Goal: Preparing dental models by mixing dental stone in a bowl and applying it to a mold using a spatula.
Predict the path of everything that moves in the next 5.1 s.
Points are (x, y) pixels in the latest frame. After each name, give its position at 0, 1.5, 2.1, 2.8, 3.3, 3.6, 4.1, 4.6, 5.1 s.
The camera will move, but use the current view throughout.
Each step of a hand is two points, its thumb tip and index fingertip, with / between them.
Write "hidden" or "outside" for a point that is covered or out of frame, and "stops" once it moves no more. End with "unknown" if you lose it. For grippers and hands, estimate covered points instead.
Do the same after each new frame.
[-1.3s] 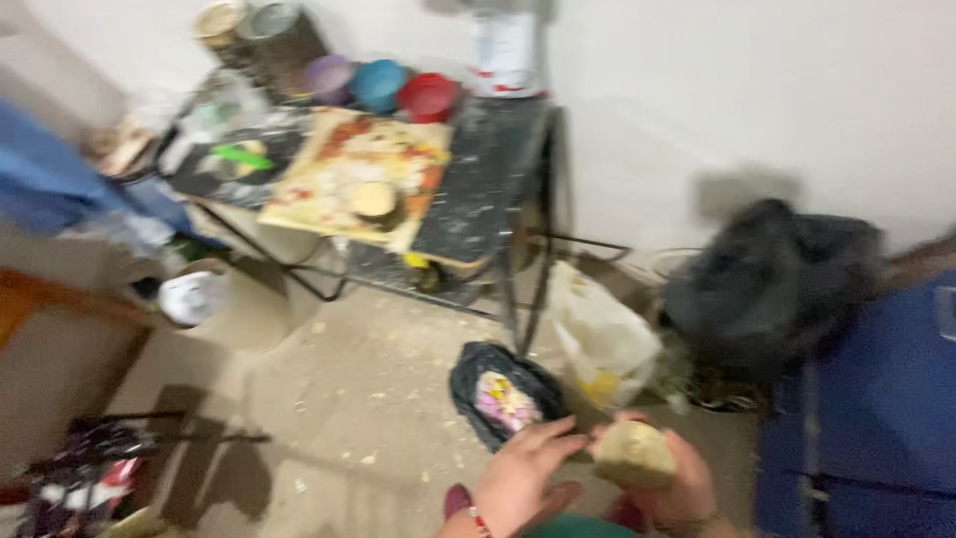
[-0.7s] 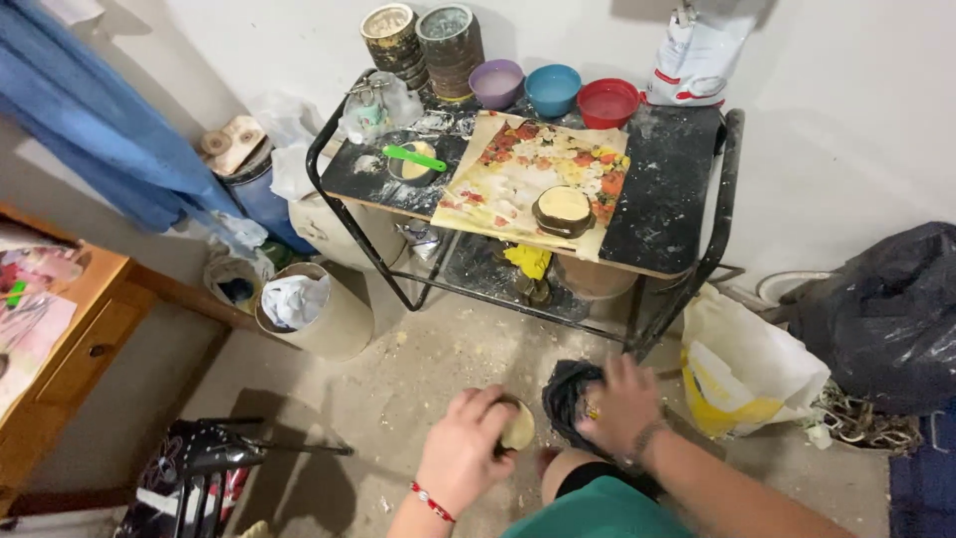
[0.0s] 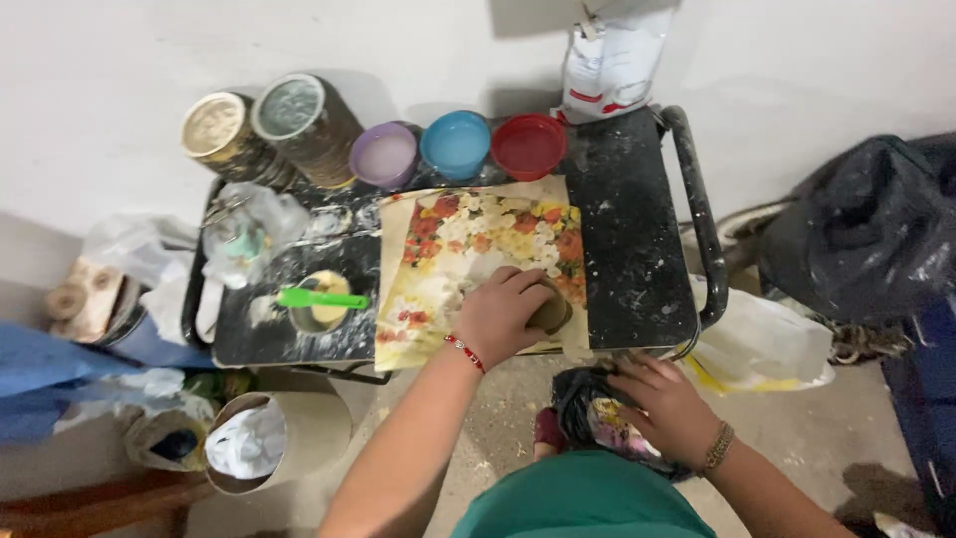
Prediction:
round brass flask lid: (547, 308) (537, 302) (517, 311) (528, 307) stops
left hand: (545, 332)/(549, 297) (516, 303)/(503, 272) (405, 320)/(415, 304) (333, 346)/(319, 265) (346, 327)/(305, 256) (345, 331)/(306, 255) (508, 317)/(497, 288) (513, 368)/(548, 330) (421, 353)/(441, 321)
right hand: (619, 411)/(609, 380) (542, 302)/(559, 285) (522, 306)/(498, 306) (358, 339)/(330, 317) (368, 348)/(344, 311) (383, 366)/(353, 324) (587, 450)/(589, 394) (645, 499)/(662, 442) (621, 463)/(627, 408)

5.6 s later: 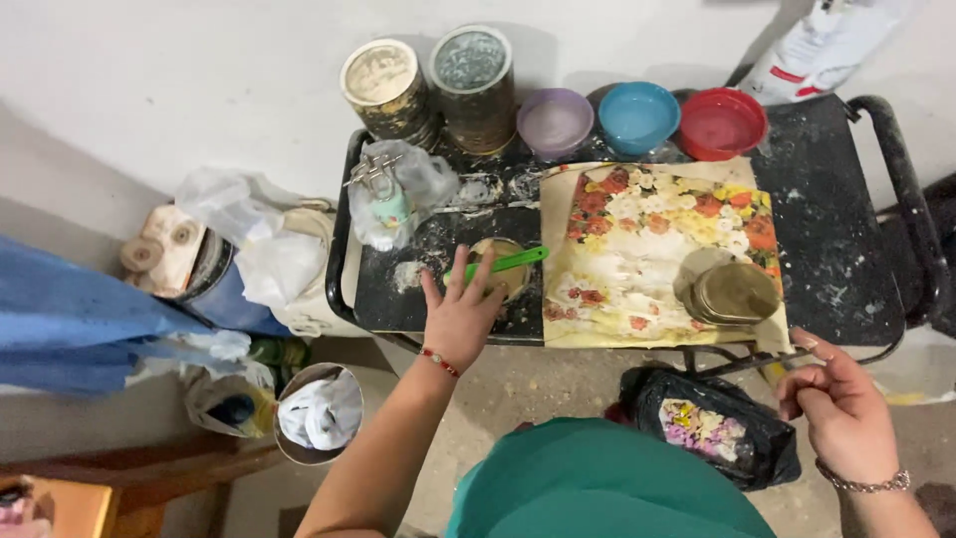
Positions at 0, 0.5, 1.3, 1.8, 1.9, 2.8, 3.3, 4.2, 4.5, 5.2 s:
left hand: (498, 310)/(498, 293) (498, 308)/(500, 293) (722, 293)/(682, 250) (723, 293)/(683, 254) (726, 292)/(683, 252) (502, 312)/(474, 223) (515, 299)/(487, 223) (688, 301)/(657, 264) (774, 294)/(725, 265) (664, 347)/(693, 322)
right hand: (803, 396)/(796, 337) (793, 396)/(782, 336) (736, 286)/(747, 272) (727, 292)/(735, 274) (729, 291)/(733, 270) (652, 297)/(598, 291) (550, 298)/(511, 290) (724, 385)/(713, 329) (845, 468)/(861, 409) (859, 466)/(871, 402)

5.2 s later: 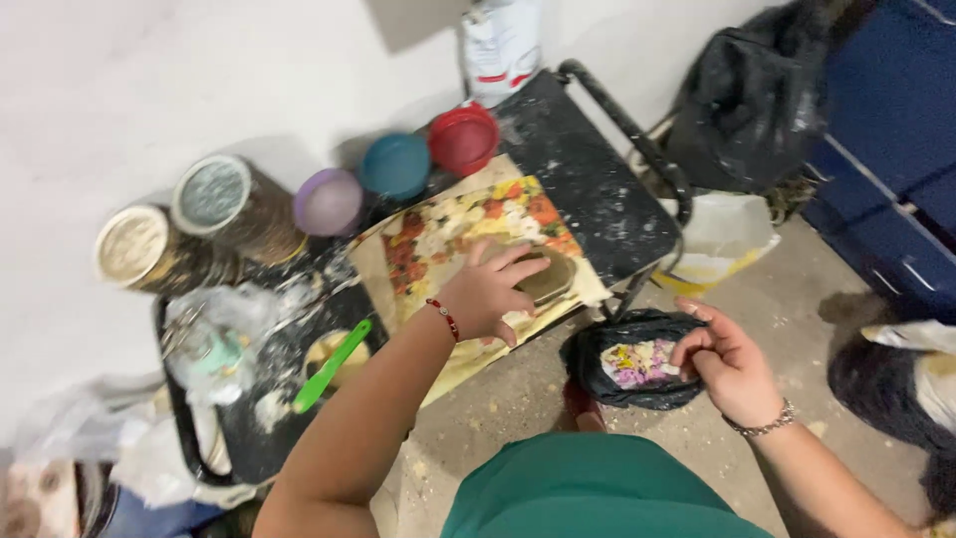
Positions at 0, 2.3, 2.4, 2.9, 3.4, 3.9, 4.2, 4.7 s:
round brass flask lid: (545, 273) (545, 273) (545, 273) (545, 273) (545, 273) (545, 273) (545, 273) (525, 251)
brass dental flask filled with stone: (545, 284) (545, 284) (545, 284) (545, 284) (545, 284) (545, 284) (545, 284) (524, 263)
metal flask clamp with T-screw: hidden outside outside outside outside (757, 257) (563, 358) (477, 272)
left hand: (514, 348)/(525, 314) (880, 382)/(878, 343) (903, 367)/(910, 329) unknown
right hand: (700, 359)/(679, 304) outside outside outside outside (757, 274)/(725, 270) (570, 277)/(540, 243) (536, 286)/(511, 208)

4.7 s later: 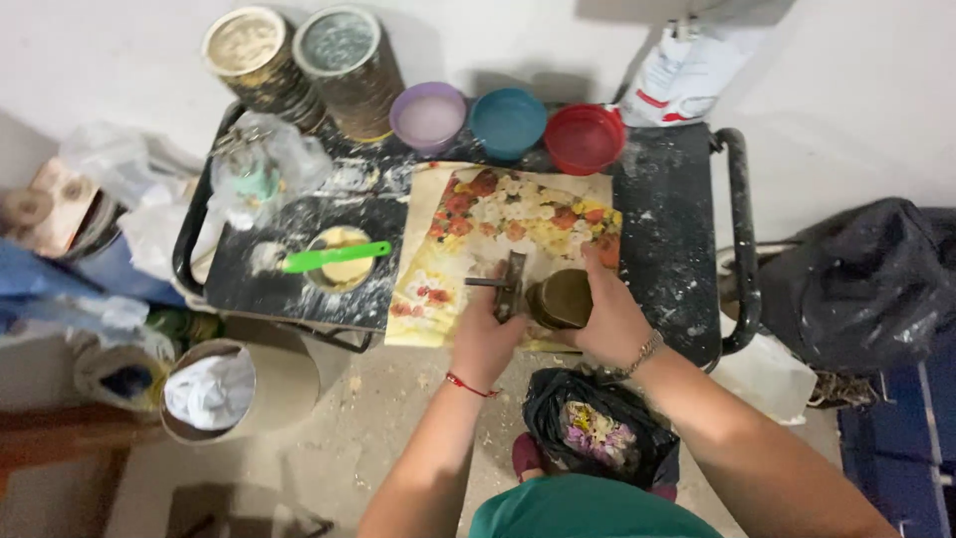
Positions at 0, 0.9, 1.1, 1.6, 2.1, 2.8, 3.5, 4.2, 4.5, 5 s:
round brass flask lid: (566, 294) (582, 303) (574, 307) (553, 308) (554, 311) (576, 305) (575, 304) (572, 307) (576, 302) (579, 299)
brass dental flask filled with stone: (557, 303) (579, 312) (571, 315) (551, 317) (555, 319) (574, 314) (573, 313) (571, 316) (574, 311) (577, 307)
metal flask clamp with T-screw: (508, 285) (579, 302) (577, 305) (571, 281) (574, 291) (578, 303) (581, 299) (575, 310) (577, 302) (581, 297)
left hand: (525, 324)/(505, 263) (571, 350)/(591, 269) (574, 353)/(589, 272) (567, 345)/(582, 271) (567, 341)/(583, 272) (569, 345)/(584, 267) (566, 344)/(583, 267) (555, 345)/(569, 272) (563, 348)/(576, 259) (566, 347)/(584, 256)
right hand: (552, 335)/(583, 246) (592, 335)/(612, 239) (587, 339)/(613, 249) (566, 318)/(539, 278) (542, 314)/(539, 295) (589, 284)/(591, 274) (599, 295)/(596, 278) (549, 270)/(556, 258) (595, 297)/(560, 261) (584, 299)/(630, 289)

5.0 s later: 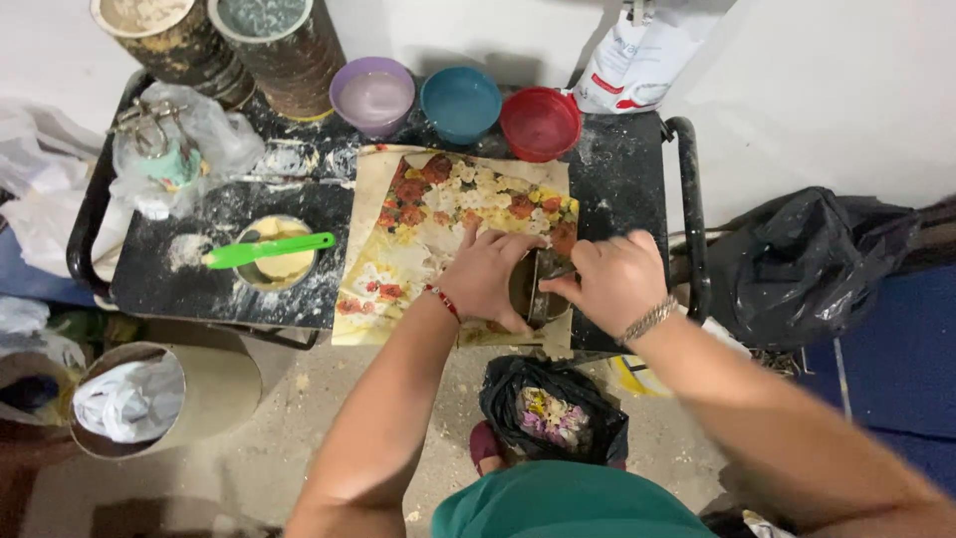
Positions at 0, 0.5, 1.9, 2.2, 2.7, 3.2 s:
left hand: (526, 336)/(543, 242) (452, 370)/(391, 255) (328, 294)/(258, 198) (395, 307)/(352, 234) (473, 351)/(458, 292) (324, 326)/(274, 277)
right hand: (544, 286)/(590, 275) (524, 253)/(517, 230) (455, 258)/(388, 230) (631, 272)/(604, 268) (573, 297)/(575, 306) (530, 317)/(500, 315)

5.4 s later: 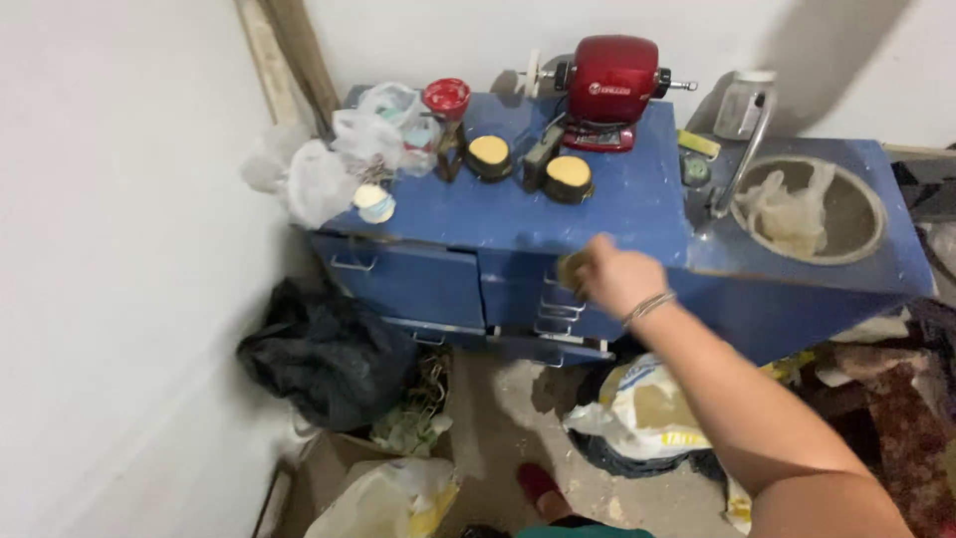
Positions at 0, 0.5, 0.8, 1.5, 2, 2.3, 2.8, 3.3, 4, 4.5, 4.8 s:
round brass flask lid: (575, 271) (655, 212) (676, 204) hidden hidden hidden hidden hidden hidden hidden hidden
brass dental flask filled with stone: (572, 276) (649, 219) (676, 210) hidden hidden hidden hidden hidden hidden hidden hidden
metal flask clamp with T-screw: (583, 271) (658, 210) hidden hidden hidden hidden hidden hidden hidden hidden hidden
dark dental flask with yellow stone top: (566, 178) (566, 178) (565, 178) outside outside outside outside stops
right hand: (581, 275)/(599, 260) (661, 185)/(678, 180) (566, 207)/(587, 154) outside/(353, 526) outside outside outside outside outside outside outside

